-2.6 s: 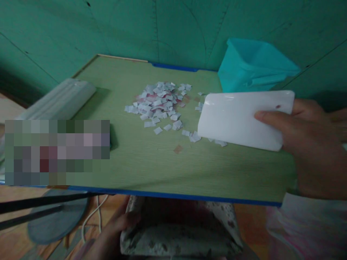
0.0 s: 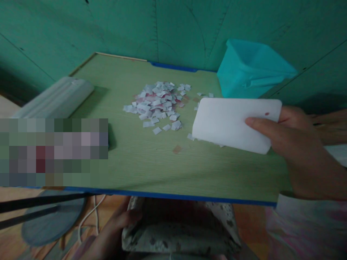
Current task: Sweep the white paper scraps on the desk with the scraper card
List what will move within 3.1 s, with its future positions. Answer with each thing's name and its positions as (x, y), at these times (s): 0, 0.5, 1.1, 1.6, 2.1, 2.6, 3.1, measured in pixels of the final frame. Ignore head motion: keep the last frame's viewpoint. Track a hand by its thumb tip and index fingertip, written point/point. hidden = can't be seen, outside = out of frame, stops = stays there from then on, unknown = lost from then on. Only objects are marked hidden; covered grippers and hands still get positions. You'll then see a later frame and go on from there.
white scraper card: (236, 124) (258, 121) (253, 115) (247, 116) (234, 122) (241, 116) (241, 114)
left hand: (142, 213)/(141, 183) (141, 212)/(143, 181) (142, 211)/(145, 184) (142, 210)/(144, 186) (142, 212)/(142, 198) (143, 210)/(144, 187) (143, 210)/(141, 188)
right hand: (247, 119)/(246, 120) (263, 114)/(263, 117) (263, 108)/(263, 114) (252, 114)/(247, 114) (245, 118)/(242, 120) (249, 113)/(247, 117) (249, 114)/(245, 115)

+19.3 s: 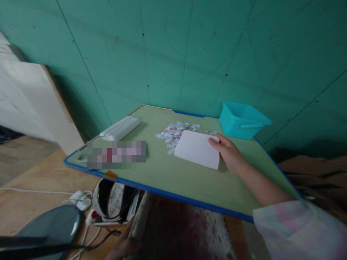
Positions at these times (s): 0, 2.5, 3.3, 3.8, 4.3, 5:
white scraper card: (197, 149) (216, 144) (212, 146) (206, 147) (207, 146) (201, 146)
white paper scraps: (172, 134) (179, 136) (178, 136) (176, 135) (175, 136) (173, 136)
left hand: (138, 241)/(136, 232) (128, 246)/(122, 247) (132, 246)/(122, 249) (132, 242)/(134, 225) (132, 244)/(135, 226) unknown
right hand: (207, 139)/(206, 140) (224, 133)/(226, 135) (219, 135)/(221, 137) (215, 137)/(216, 139) (216, 136)/(216, 138) (211, 136)/(212, 138)

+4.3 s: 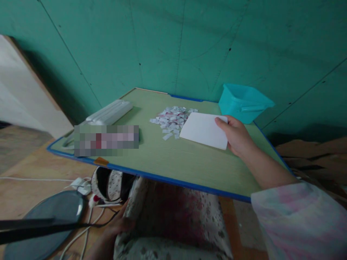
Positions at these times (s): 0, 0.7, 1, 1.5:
white scraper card: (204, 130) (199, 130) (196, 131) (200, 139)
right hand: (215, 119)/(215, 122) (209, 119)/(210, 122) (207, 120)/(208, 123) (207, 125)/(209, 126)

